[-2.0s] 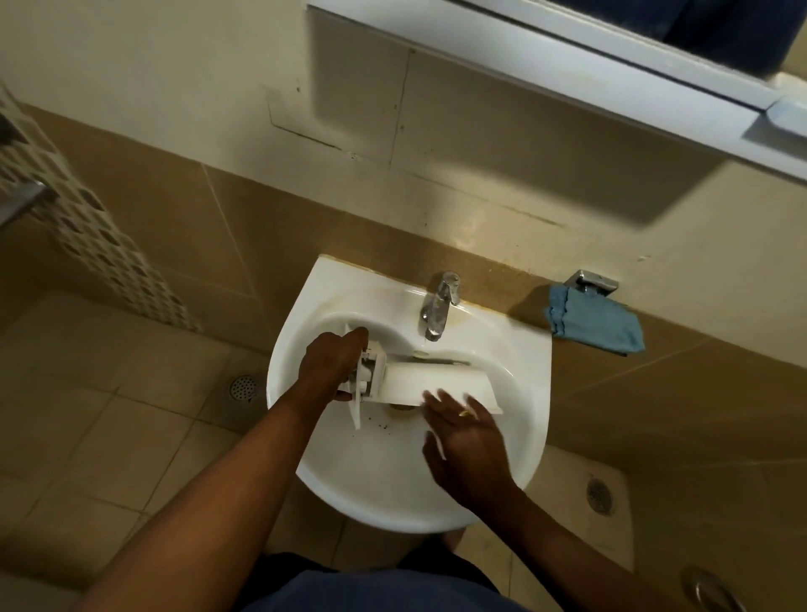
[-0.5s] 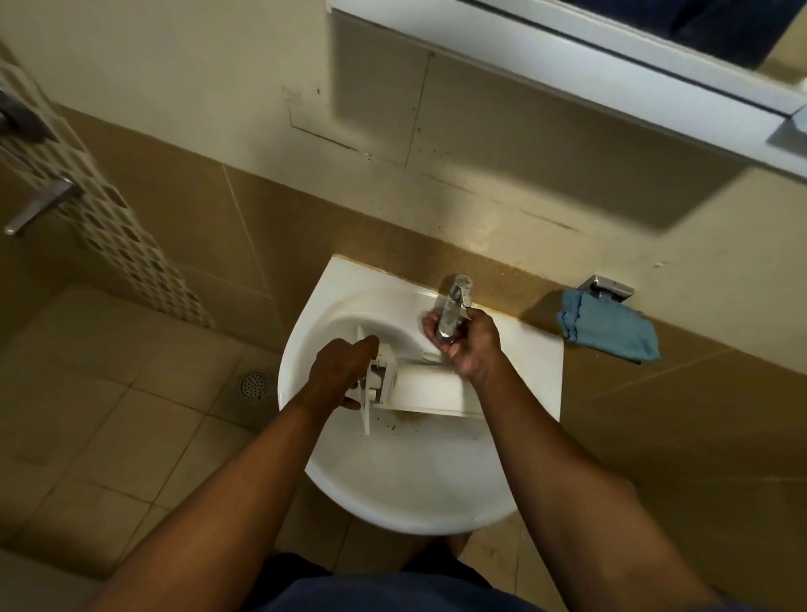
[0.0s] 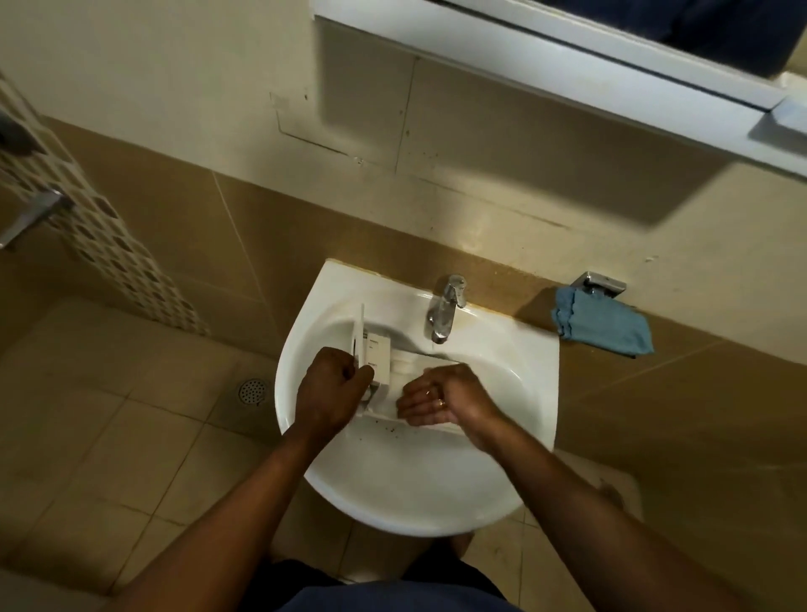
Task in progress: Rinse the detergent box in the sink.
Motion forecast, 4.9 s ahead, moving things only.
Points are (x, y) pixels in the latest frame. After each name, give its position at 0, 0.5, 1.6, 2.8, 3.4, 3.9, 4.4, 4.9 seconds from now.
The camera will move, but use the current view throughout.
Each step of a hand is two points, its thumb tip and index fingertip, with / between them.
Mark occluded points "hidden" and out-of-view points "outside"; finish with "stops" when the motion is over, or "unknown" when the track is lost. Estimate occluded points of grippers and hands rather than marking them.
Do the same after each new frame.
white plastic detergent drawer: (401, 381) (418, 387) (414, 387) (422, 371) (424, 393) (421, 408) (416, 391) (421, 378)
left hand: (368, 368)/(354, 387) (374, 389)/(354, 392) (363, 344)/(367, 362) (366, 339)/(373, 358) (373, 368)/(380, 379) (384, 351)/(366, 387) (371, 362)/(369, 339) (363, 396)/(366, 349)
right hand: (424, 378)/(407, 396) (489, 388)/(486, 392) (476, 417)/(482, 394) (447, 315)/(439, 315) (450, 433)/(463, 410) (438, 459)/(453, 447) (563, 393)/(526, 399) (493, 392)/(498, 405)

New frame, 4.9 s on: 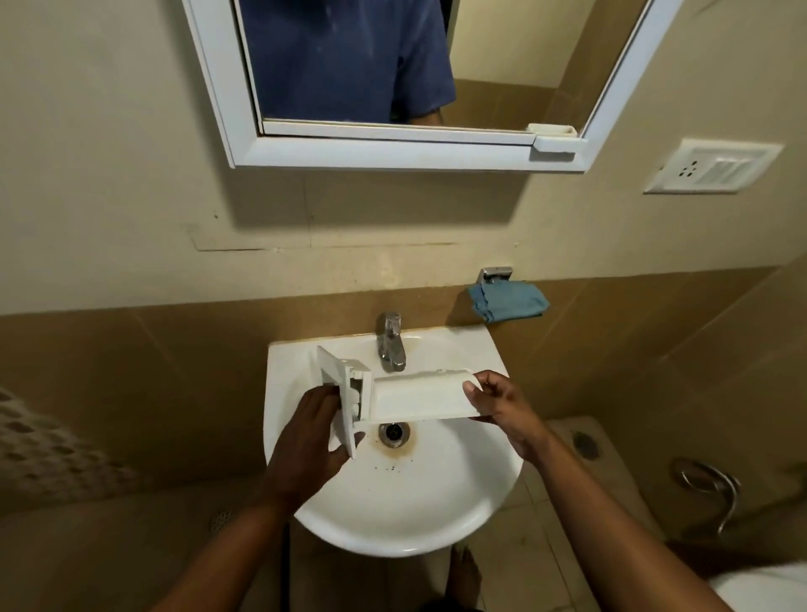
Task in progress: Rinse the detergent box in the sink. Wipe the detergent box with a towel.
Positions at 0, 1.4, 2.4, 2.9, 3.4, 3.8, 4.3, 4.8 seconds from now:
white plastic detergent drawer: (406, 396) (421, 419) (427, 425) stops
blue cloth towel: (508, 300) (508, 300) (499, 301) (473, 343) (426, 349) (442, 335) (469, 363) (450, 397)
left hand: (363, 438)/(348, 398) (378, 388)/(363, 414) (384, 365)/(377, 354) (452, 338)/(452, 323) (435, 325)/(433, 330) (394, 322)/(404, 323) (410, 367)/(403, 381) (412, 379)/(411, 370)
right hand: (461, 384)/(469, 395) (476, 389)/(468, 391) (510, 324)/(500, 306) (492, 313)/(485, 310) (430, 346)/(425, 345) (481, 327)/(464, 325) (467, 349)/(465, 358) (445, 388)/(454, 381)

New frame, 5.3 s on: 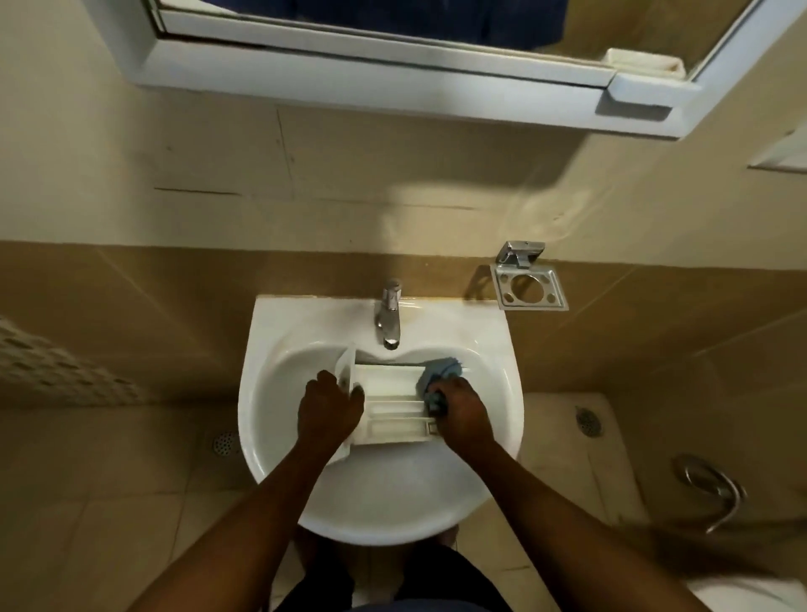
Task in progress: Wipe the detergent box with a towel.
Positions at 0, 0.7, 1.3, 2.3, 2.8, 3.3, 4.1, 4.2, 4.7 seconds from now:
blue cloth towel: (439, 381) (380, 384) (385, 378) (371, 392) (366, 419) (383, 423) (373, 381) (378, 385) (439, 385)
left hand: (361, 387)/(333, 385) (360, 373)/(348, 396) (353, 371)/(349, 397) (351, 366)/(365, 383) (352, 365)/(365, 386) (359, 370)/(359, 388) (358, 368)/(353, 397) stops
right hand: (440, 409)/(441, 399) (375, 397)/(372, 388) (396, 373)/(393, 365) (371, 374)/(375, 365) (363, 400)/(367, 393) (392, 434)/(388, 419) (381, 397)/(372, 388) (398, 400)/(387, 395) (436, 381)/(442, 377)

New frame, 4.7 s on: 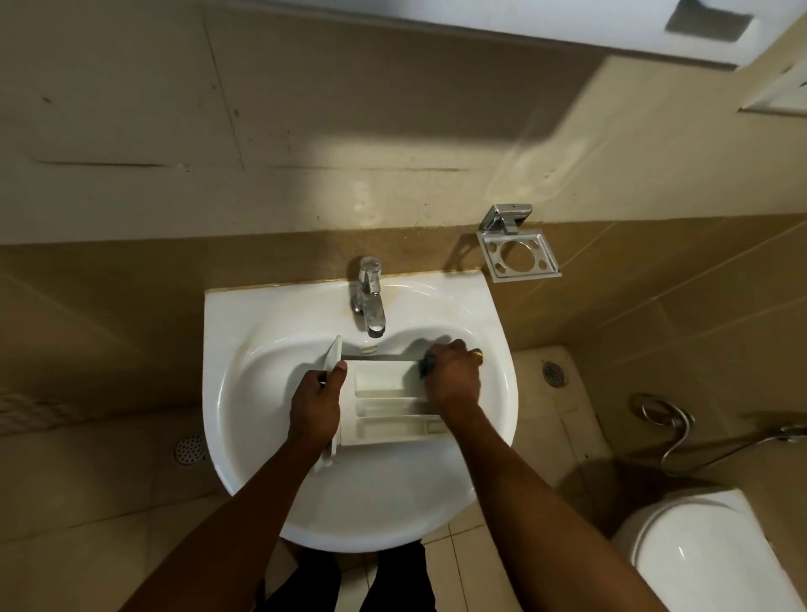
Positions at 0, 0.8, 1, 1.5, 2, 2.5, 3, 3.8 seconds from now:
blue cloth towel: (427, 366) (435, 382) (424, 388) (378, 395) (377, 403) (375, 411) (362, 428) (405, 424)
right hand: (425, 364)/(430, 358) (431, 388)/(438, 381) (424, 390)/(429, 384) (386, 391)/(375, 394) (398, 411)/(398, 374) (380, 410)/(384, 384) (373, 447)/(360, 413) (412, 425)/(412, 376)

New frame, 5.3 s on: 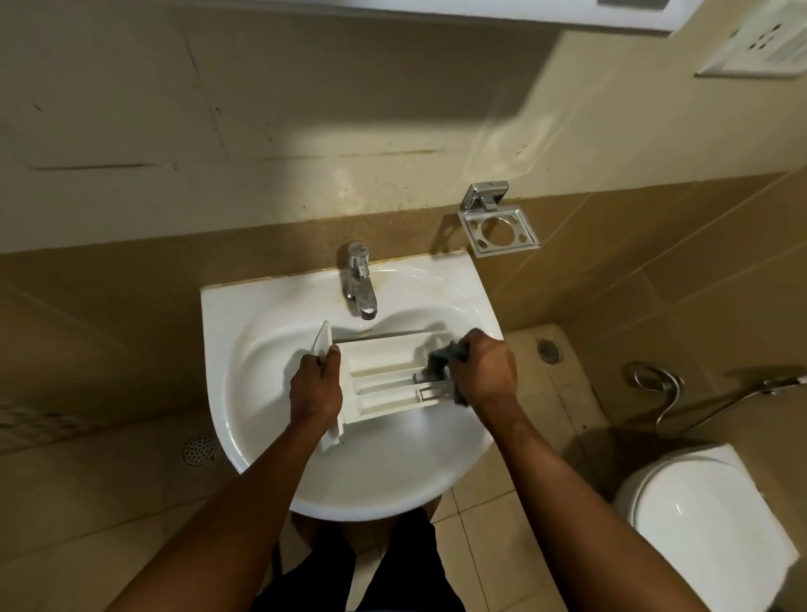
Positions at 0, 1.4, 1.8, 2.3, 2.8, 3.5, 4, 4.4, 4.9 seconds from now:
white plastic detergent drawer: (387, 376) (373, 377) (384, 363) (390, 366) (394, 379) (369, 387) (365, 385) (368, 380) (375, 383)
blue cloth towel: (445, 365) (419, 369) (363, 352) (363, 359) (353, 372) (436, 376) (420, 358) (345, 380) (344, 376)
left hand: (329, 345)/(330, 374) (323, 337)/(334, 363) (313, 338)/(330, 363) (312, 348)/(330, 371) (320, 362)/(328, 392) (320, 410)/(329, 408) (314, 405)/(328, 399) (309, 396)/(317, 392) (314, 405)/(317, 377)
right hand: (455, 353)/(459, 351) (419, 376)/(414, 371) (378, 363)/(367, 345) (369, 378)/(358, 359) (359, 400)/(344, 382) (445, 389)/(445, 380) (432, 366)/(421, 357) (349, 398)/(345, 386) (347, 383)/(336, 368)

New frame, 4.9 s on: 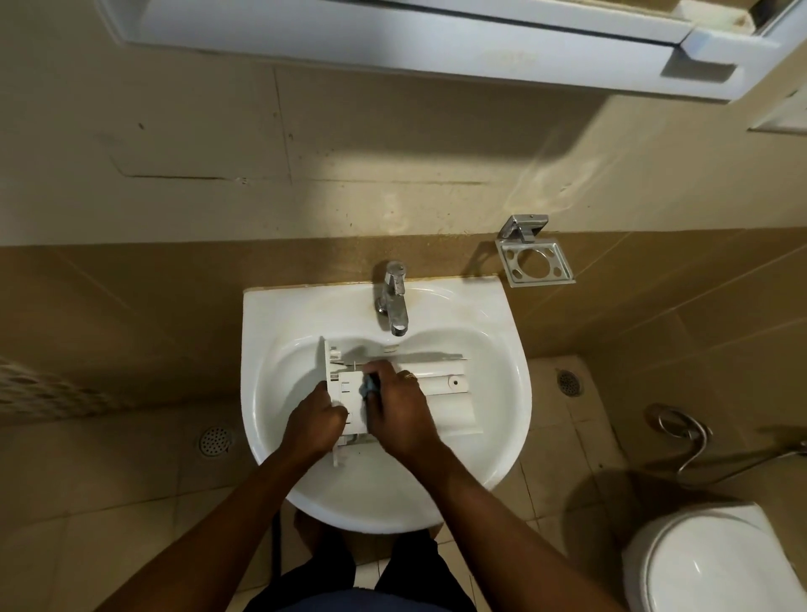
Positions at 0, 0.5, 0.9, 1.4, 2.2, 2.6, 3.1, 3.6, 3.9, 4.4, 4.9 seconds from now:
white plastic detergent drawer: (398, 399) (383, 401) (379, 406) (396, 417) (378, 407) (384, 387) (378, 381) (383, 380) (395, 375) (385, 396) (396, 376)
blue cloth towel: (371, 389) (414, 378) (412, 387) (379, 392) (408, 393) (483, 339) (465, 338) (375, 408) (359, 347) (409, 384) (422, 432)
left hand: (339, 413)/(344, 386) (329, 438)/(344, 392) (323, 446)/(340, 391) (335, 363)/(341, 389) (310, 328)/(315, 375) (291, 311)/(296, 351) (285, 304)/(294, 341) (290, 308)/(297, 359) (299, 300)/(306, 352) (303, 323)/(307, 368) (297, 326)/(310, 352)
right hand: (374, 396)/(364, 380) (417, 368)/(410, 365) (418, 364)/(417, 362) (373, 378)/(369, 372) (410, 374)/(400, 357) (480, 334)/(476, 323) (470, 346)/(453, 327) (377, 417)/(360, 397) (365, 340)/(360, 313) (412, 372)/(415, 346) (419, 444)/(410, 434)

